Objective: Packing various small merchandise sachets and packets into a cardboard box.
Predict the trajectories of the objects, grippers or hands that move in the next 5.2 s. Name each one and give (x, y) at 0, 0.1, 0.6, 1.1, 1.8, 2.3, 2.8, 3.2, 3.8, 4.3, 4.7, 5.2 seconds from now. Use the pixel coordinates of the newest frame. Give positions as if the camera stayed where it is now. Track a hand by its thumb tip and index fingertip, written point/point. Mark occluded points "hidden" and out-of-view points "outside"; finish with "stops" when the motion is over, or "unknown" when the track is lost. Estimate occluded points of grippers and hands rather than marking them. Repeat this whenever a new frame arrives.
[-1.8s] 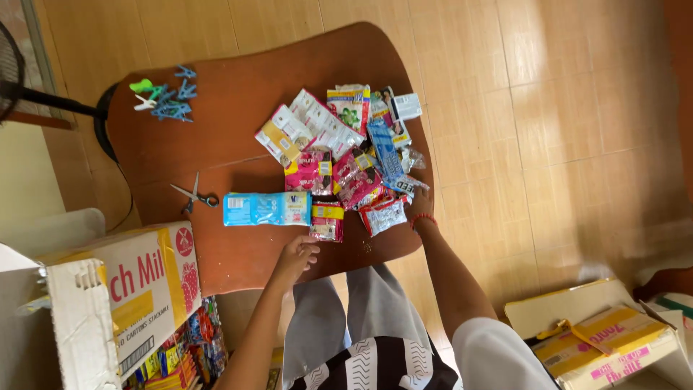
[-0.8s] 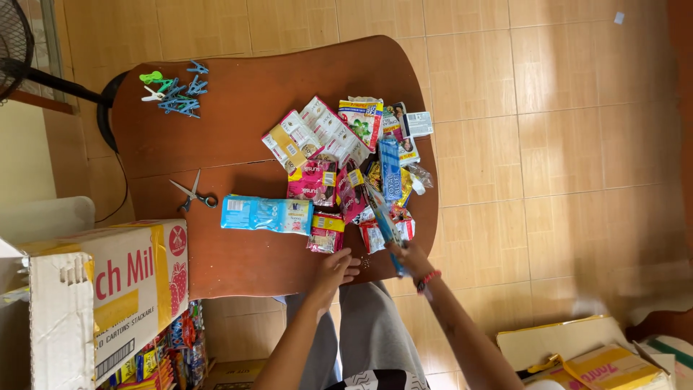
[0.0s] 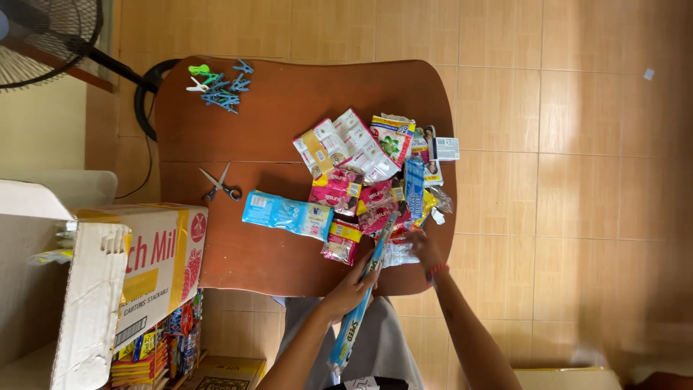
long blue-and-white Speed detergent bar: (362, 298) (348, 290) (280, 288) outside outside outside outside outside outside outside outside outside
short blue wrapped packet: (414, 186) (414, 186) (412, 175) (294, 251) hidden hidden hidden hidden hidden hidden hidden hidden
left hand: (378, 272)/(376, 251) (361, 268)/(362, 248) (286, 263)/(285, 238) (61, 366)/(112, 339) outside outside outside outside outside outside outside outside
right hand: (409, 241)/(404, 233) (411, 212)/(413, 209) (412, 190)/(421, 187) (343, 239)/(338, 229) (20, 300)/(23, 297) outside outside outside outside outside outside outside

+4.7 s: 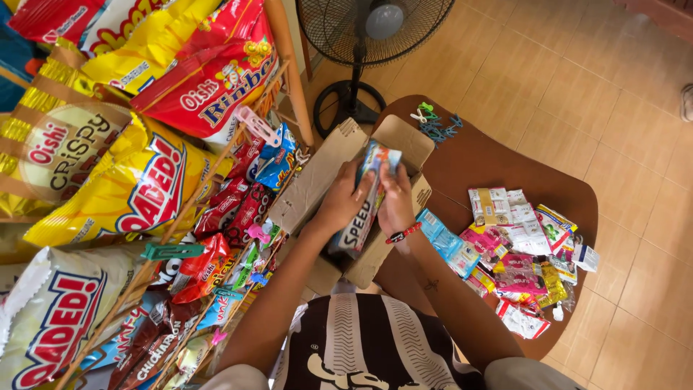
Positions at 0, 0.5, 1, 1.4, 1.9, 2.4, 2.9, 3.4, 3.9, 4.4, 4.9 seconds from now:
long blue-and-white Speed detergent bar: (366, 200) (359, 192) (343, 196) (342, 187) hidden hidden hidden hidden hidden hidden hidden
left hand: (369, 175)/(360, 165) (339, 203)/(351, 175) (325, 200)/(335, 181) (332, 204)/(334, 186) (335, 222)/(334, 218) (341, 215)/(330, 194) (340, 214)/(338, 206) (411, 217)/(419, 199) (511, 290)/(512, 286) (492, 297)/(496, 295) (502, 306)/(507, 299)
right hand: (386, 167)/(382, 158) (364, 200)/(372, 164) (343, 208)/(351, 189) (341, 201)/(351, 183) (348, 192)/(350, 175) (358, 207)/(341, 197) (355, 211)/(348, 194) (432, 216)/(428, 202) (536, 319)/(530, 303) (556, 315)/(552, 309) (547, 298)/(540, 291)

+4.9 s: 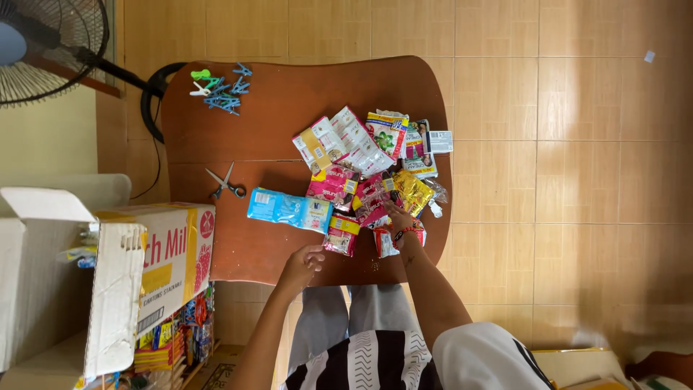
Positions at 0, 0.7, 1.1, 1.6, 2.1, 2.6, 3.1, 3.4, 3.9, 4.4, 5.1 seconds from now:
pink Sunsilk sachet bundle: (375, 199) (335, 244) (282, 267) (262, 283) (263, 278) (150, 302) outside outside outside outside outside
pink Sunsilk sachet bundle: (332, 186) (332, 186) (332, 186) (332, 186) (343, 195) (257, 236) outside outside outside hidden hidden
left hand: (313, 261)/(321, 249) (323, 243)/(319, 231) (267, 269)/(266, 264) (242, 287)/(241, 281) (241, 283)/(242, 276) (86, 339)/(81, 319) outside outside outside outside outside
right hand: (390, 206)/(388, 200) (364, 233)/(359, 229) (350, 207)/(346, 202) (327, 192)/(333, 198) (345, 200)/(344, 197) (279, 252)/(275, 227) outside outside outside (93, 338)/(89, 326) (7, 355)/(11, 344)

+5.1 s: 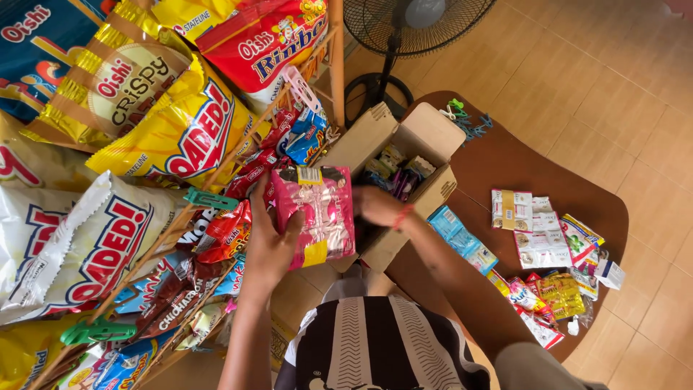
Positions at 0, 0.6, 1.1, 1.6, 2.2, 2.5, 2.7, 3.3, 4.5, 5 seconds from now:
pink Sunsilk sachet bundle: (314, 214) (387, 186) (372, 188) (373, 198) (344, 209) hidden hidden hidden hidden hidden
left hand: (302, 212)/(267, 173) (361, 190)/(350, 162) (354, 185)/(358, 170) (338, 218)/(349, 217) (343, 237)/(340, 234) (338, 232)/(338, 231) (335, 232)/(333, 231) (347, 237)/(342, 238) (527, 267)/(525, 268) (527, 294)/(522, 302)
right hand: (352, 210)/(344, 204) (401, 203)/(407, 168) (381, 207)/(381, 179) (393, 212)/(388, 185) (358, 227)/(351, 207) (356, 241)/(344, 222) (356, 236)/(349, 217) (355, 222)/(345, 214) (539, 286)/(537, 284) (560, 349)/(556, 345)

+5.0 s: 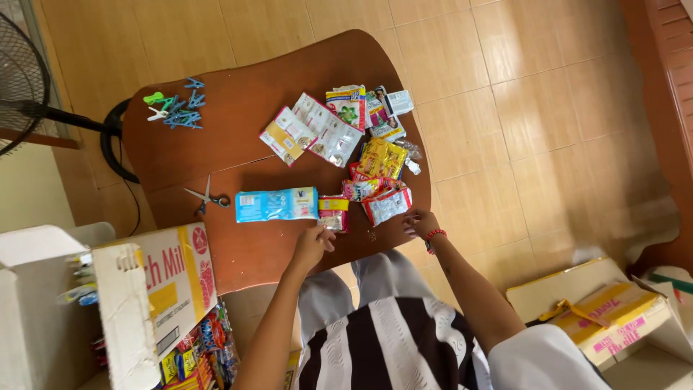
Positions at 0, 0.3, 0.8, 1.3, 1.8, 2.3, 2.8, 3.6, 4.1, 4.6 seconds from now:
gold and red sachet bundle: (380, 160) (380, 160) (391, 162) (366, 147) (338, 225) (341, 232) (344, 250) (334, 255) (323, 268) (316, 271)
left hand: (327, 230)/(332, 237) (323, 240)/(332, 229) (330, 243)/(337, 234) (333, 226)/(332, 219) (297, 230)/(329, 219) (325, 230)/(328, 223) (308, 238)/(319, 229) (318, 249)/(320, 243) (309, 261)/(301, 252) (304, 263)/(296, 255)
right hand: (407, 219)/(404, 217) (410, 187)/(408, 185) (396, 170)/(400, 168) (376, 176)/(378, 168) (333, 251)/(337, 236) (353, 221)/(364, 192) (356, 236)/(352, 227) (343, 243)/(343, 222) (409, 190)/(414, 188) (399, 180)/(402, 182)

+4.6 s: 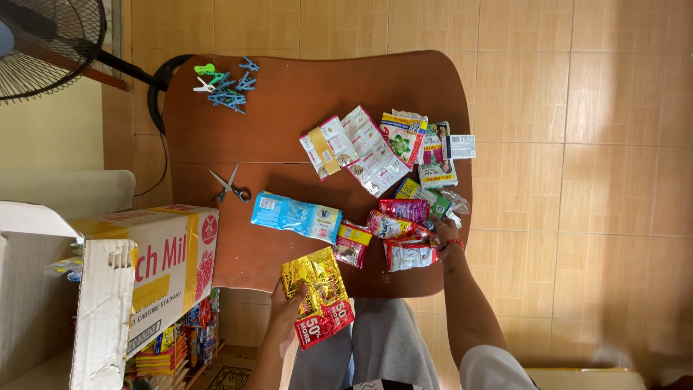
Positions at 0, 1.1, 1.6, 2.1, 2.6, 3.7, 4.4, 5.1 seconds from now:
gold and red sachet bundle: (317, 297) (313, 294) outside outside outside hidden (82, 239) outside
green, white and yellow sachet bundle: (423, 202) (366, 318) outside outside outside outside (52, 327) outside
left hand: (306, 285)/(301, 272) (298, 276)/(305, 263) (186, 362)/(188, 320) (39, 384)/(42, 326) outside (67, 362)/(76, 339) (80, 354)/(88, 346) (77, 355)/(94, 323)
right hand: (434, 212)/(436, 214) (399, 259)/(392, 256) (219, 292)/(235, 251) outside/(77, 363) outside outside (80, 303)/(86, 276) outside

